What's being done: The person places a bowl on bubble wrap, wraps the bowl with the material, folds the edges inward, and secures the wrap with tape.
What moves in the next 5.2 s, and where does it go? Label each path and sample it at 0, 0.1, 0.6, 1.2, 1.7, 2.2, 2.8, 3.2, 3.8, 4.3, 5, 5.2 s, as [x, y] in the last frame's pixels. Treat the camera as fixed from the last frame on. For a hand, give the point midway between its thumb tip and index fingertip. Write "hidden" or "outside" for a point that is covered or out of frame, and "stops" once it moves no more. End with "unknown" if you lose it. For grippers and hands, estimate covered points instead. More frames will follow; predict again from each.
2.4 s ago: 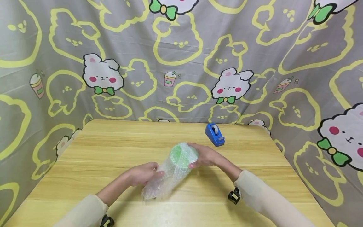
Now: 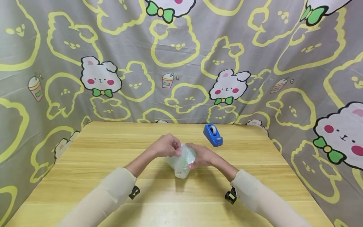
left hand: [179, 155] [181, 153] [182, 152] [182, 151] [181, 151] [180, 150] [180, 148] [180, 148] [179, 148] [184, 148] [187, 157] [187, 156]
right hand: [186, 157] [186, 157] [187, 158] [182, 165] [181, 161] [182, 160] [186, 151] [187, 149] [183, 151] stops

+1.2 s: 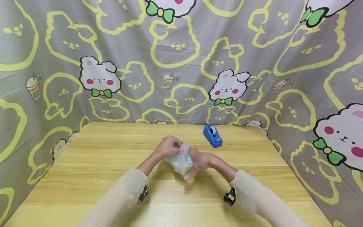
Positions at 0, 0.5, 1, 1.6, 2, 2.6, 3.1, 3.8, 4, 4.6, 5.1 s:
left hand: [182, 152] [181, 152] [179, 151] [179, 149] [179, 149] [179, 149] [183, 149] [187, 158] [186, 156] stops
right hand: [181, 166] [181, 161] [181, 161] [185, 152] [187, 149] [183, 152] [184, 153] [182, 153] [182, 152] [183, 151] [185, 150]

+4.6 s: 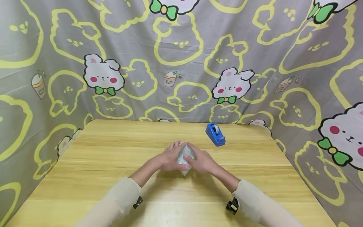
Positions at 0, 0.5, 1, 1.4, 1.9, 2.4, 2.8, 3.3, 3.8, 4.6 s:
right hand: [186, 149] [187, 148] [188, 148] [188, 148] [190, 146] [212, 126] [219, 134] [220, 136] [219, 135] [217, 135]

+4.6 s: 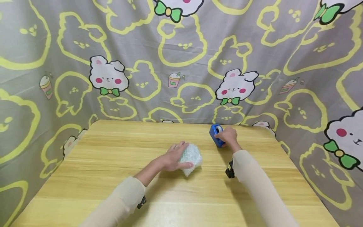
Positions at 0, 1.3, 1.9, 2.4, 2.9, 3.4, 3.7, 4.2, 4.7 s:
strip of clear tape: hidden hidden hidden hidden [224, 139] [225, 142] [225, 143] [223, 145] [198, 141]
right hand: [220, 136] [224, 132] [225, 137] [229, 139] [225, 143] [226, 146] [229, 148] [226, 147] [204, 141]

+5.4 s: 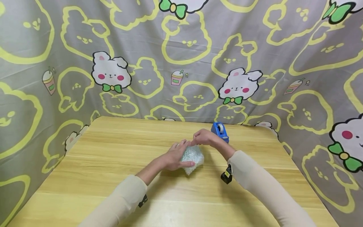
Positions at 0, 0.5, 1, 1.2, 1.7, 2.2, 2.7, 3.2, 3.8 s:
strip of clear tape: [190, 144] [191, 147] [191, 144] [194, 144] [199, 146] stops
right hand: [194, 145] [195, 146] [195, 145] [197, 144] [202, 144] [201, 149] [204, 148] [202, 146] [200, 147]

